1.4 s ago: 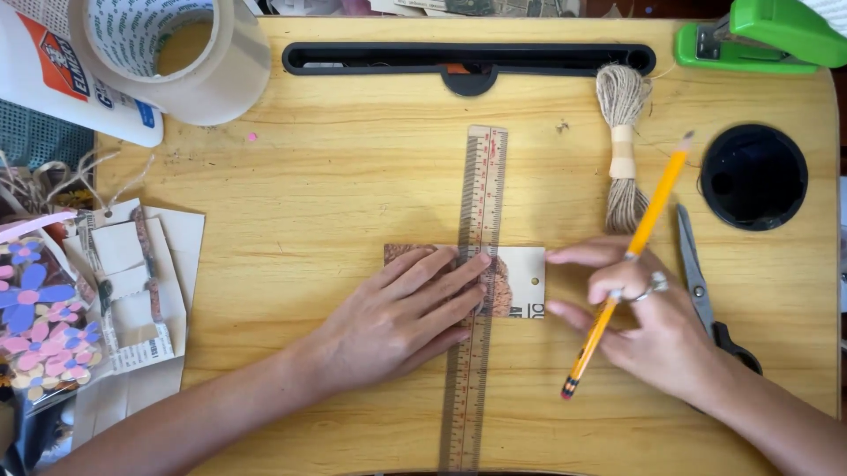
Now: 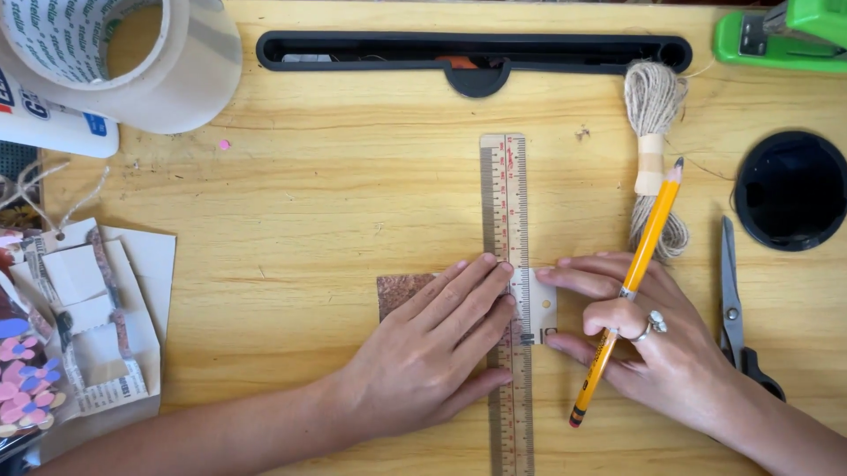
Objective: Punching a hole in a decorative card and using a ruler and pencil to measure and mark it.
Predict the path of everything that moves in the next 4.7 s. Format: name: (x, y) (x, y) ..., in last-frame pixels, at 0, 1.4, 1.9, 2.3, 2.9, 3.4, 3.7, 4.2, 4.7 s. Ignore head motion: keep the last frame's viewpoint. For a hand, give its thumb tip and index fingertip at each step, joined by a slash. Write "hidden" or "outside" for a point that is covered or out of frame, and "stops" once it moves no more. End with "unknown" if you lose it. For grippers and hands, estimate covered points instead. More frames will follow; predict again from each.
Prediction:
yellow pencil: (627, 292) (675, 370) (594, 363) (613, 373) (613, 419) (608, 404) (564, 430) (528, 395) (527, 381)
transparent ruler: (510, 331) (504, 321) (503, 325) (504, 326) (491, 349) (452, 333) (437, 310) (438, 308) (437, 321)
teddy bear card tag: (467, 309) (463, 301) (466, 304) (470, 303) (488, 270) (493, 263) (487, 264) (469, 258) (463, 272)
left hand: (517, 373)/(511, 304) (511, 362)/(508, 303) (514, 366)/(507, 305) (498, 353)/(500, 312) (496, 347)/(511, 281) (467, 337)/(515, 291) (466, 328)/(470, 259) (453, 354)/(458, 250) (449, 363)/(435, 241)
right hand: (548, 342)/(594, 331) (652, 341)/(643, 370) (577, 348)/(538, 320) (563, 347)/(548, 323) (546, 391)/(543, 378) (545, 382)/(540, 357) (519, 419)/(495, 383) (485, 367)/(484, 330) (488, 355)/(471, 319)

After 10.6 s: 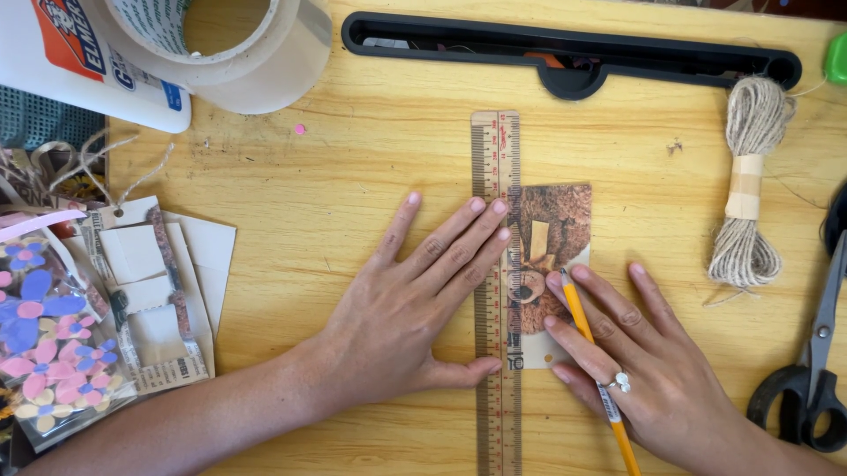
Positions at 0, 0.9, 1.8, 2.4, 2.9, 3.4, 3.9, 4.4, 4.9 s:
left hand: (508, 362)/(512, 230) (507, 363)/(514, 236) (507, 367)/(516, 236) (513, 369)/(516, 235) (511, 368)/(515, 235) (510, 370)/(523, 243) stops

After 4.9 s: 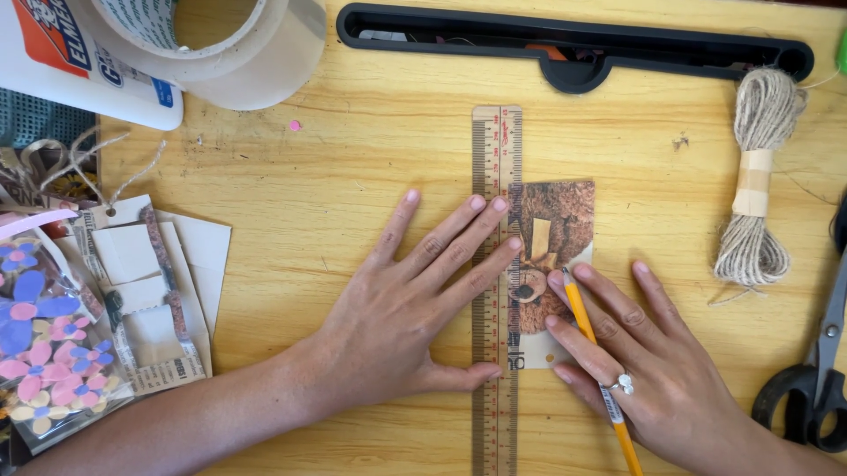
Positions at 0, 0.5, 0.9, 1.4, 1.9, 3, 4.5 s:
yellow pencil: (606, 391) (606, 391) (607, 391) (607, 391) (607, 391) (607, 391) (767, 388)
right hand: (554, 365)/(549, 321) (554, 366)/(549, 321) (554, 366)/(548, 321) (554, 366)/(549, 321) (555, 365)/(549, 322) (555, 368)/(550, 322) (773, 389)/(701, 329)

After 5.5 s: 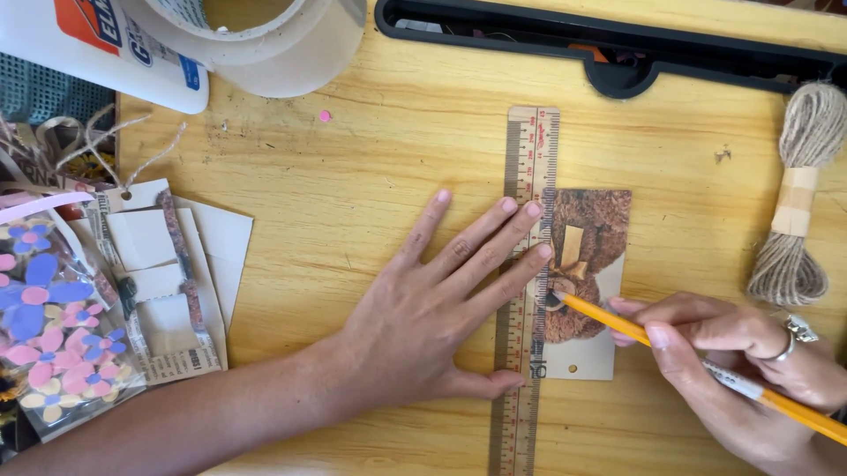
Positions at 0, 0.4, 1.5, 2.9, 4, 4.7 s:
yellow pencil: (715, 372) (715, 374) (707, 391) (646, 422) (635, 433) (638, 392)
right hand: (658, 329)/(677, 373) (654, 332)/(638, 359) (651, 344)/(694, 360) (580, 387)/(608, 376) (580, 408)/(614, 404) (578, 367)/(615, 366)

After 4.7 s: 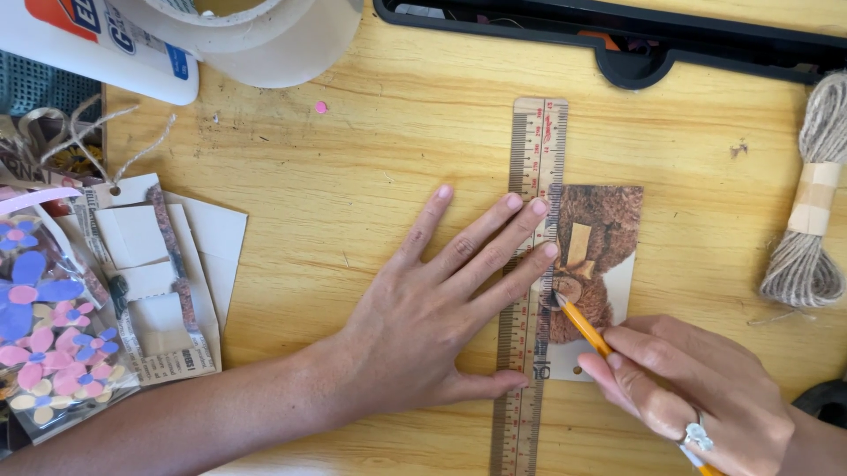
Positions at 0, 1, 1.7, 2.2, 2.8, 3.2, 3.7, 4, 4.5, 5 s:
yellow pencil: (646, 395) (637, 430) (639, 449) (761, 386) (659, 394) (620, 422) (606, 423) (603, 424) (615, 412) (688, 400)
transparent ruler: (525, 325) (525, 325) (525, 330) (527, 330) (522, 332) (521, 323) (528, 349) (533, 349) (521, 339) (514, 336)
teddy bear card tag: (586, 283) (586, 283) (586, 283) (586, 283) (587, 284) (609, 311) (613, 322) (613, 322) (619, 298) (595, 273)
left hand: (535, 384)/(557, 247) (534, 383)/(559, 249) (535, 385)/(557, 250) (537, 387)/(561, 249) (541, 390)/(553, 252) (544, 379)/(542, 243) (549, 399)/(545, 267) (554, 404)/(551, 268) (541, 393)/(542, 257) (519, 401)/(564, 260)
right hand: (584, 368)/(622, 369) (579, 393)/(618, 398) (578, 412)/(619, 408) (683, 382)/(702, 329) (602, 355)/(613, 327) (558, 429)/(585, 345) (537, 438)/(579, 350) (533, 439)/(575, 351) (545, 417)/(582, 336) (619, 377)/(615, 328)

